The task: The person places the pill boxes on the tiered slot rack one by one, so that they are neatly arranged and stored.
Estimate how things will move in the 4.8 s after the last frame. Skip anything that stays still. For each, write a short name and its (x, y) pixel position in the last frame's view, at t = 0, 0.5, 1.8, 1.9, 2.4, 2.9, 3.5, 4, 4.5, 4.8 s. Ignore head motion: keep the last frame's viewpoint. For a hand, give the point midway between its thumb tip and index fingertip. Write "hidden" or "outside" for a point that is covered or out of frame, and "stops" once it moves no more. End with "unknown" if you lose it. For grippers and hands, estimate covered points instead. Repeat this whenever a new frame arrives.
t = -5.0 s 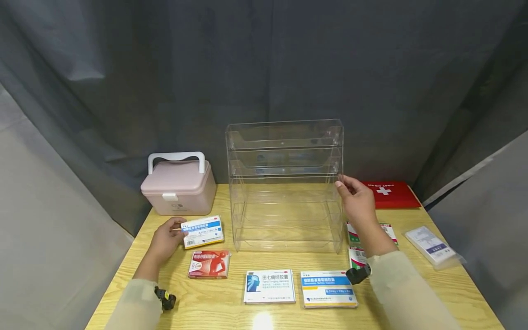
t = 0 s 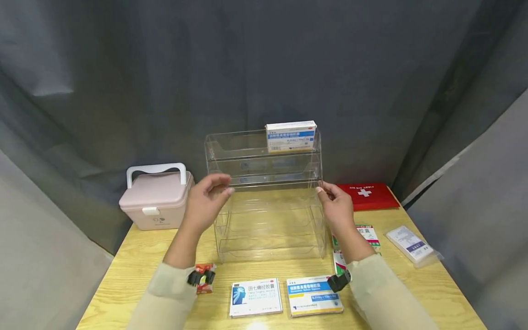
red pill box: (205, 279) (205, 279) (190, 279) (190, 279) (186, 279) (184, 279) (184, 275) (189, 251) (206, 170) (216, 132)
left hand: (241, 182) (193, 247) (192, 272) (192, 272) (189, 275) (185, 271) (183, 268) (186, 243) (203, 169) (212, 135)

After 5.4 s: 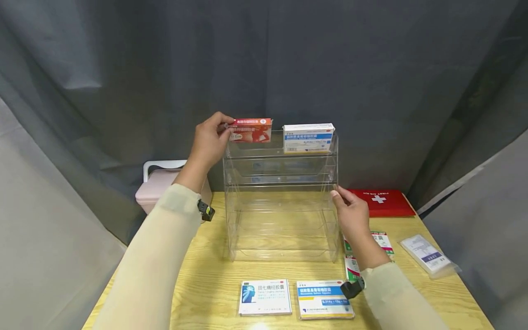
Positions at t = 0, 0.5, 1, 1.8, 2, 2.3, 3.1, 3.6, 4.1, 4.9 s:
red pill box: (250, 130) (251, 139) stops
white, green and magenta pill box: (381, 242) (381, 242) (381, 242) (381, 242) (381, 242) (381, 242) (381, 242) (381, 242) (361, 243) (367, 239)
left hand: (241, 127) (244, 132) (247, 136) (234, 164) (237, 177) (237, 182) stops
right hand: (339, 187) (340, 188) (340, 187) (340, 187) (340, 187) (340, 187) (357, 204) (383, 235) (381, 240) (390, 234)

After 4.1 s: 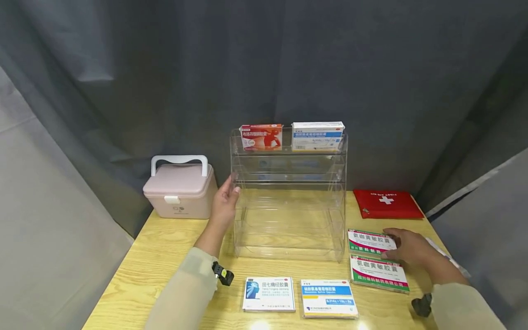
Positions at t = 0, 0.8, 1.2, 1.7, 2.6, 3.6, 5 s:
white, green and magenta pill box: (372, 244) (377, 239) (378, 230) (396, 206) (314, 165) (262, 167) (259, 166)
right hand: (387, 242) (397, 236) (401, 231) (423, 204) (345, 161) (289, 158) (344, 202)

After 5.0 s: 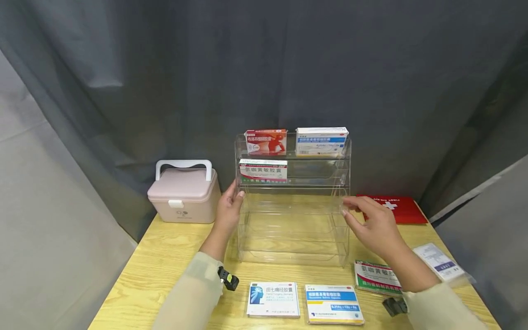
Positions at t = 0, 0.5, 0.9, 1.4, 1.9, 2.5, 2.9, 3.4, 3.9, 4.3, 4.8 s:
white, green and magenta pill box: (380, 279) (380, 279) (380, 279) (383, 278) (382, 275) (383, 266) (387, 260) (388, 259) (397, 238) (382, 194) (328, 159)
right hand: (348, 206) (392, 258) (397, 271) (395, 275) (396, 274) (408, 263) (411, 262) (413, 262) (428, 241) (416, 198) (359, 152)

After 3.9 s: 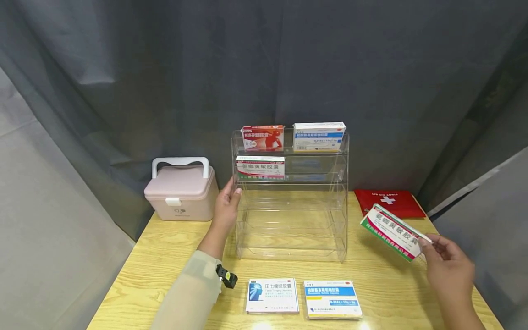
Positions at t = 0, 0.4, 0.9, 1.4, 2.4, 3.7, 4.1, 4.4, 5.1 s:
white, green and magenta pill box: (395, 233) (380, 189) (326, 155) (313, 157) (314, 166) stops
right hand: (426, 235) (415, 192) (357, 147) (340, 149) (344, 159) (360, 213) (362, 265) (361, 282) (354, 292)

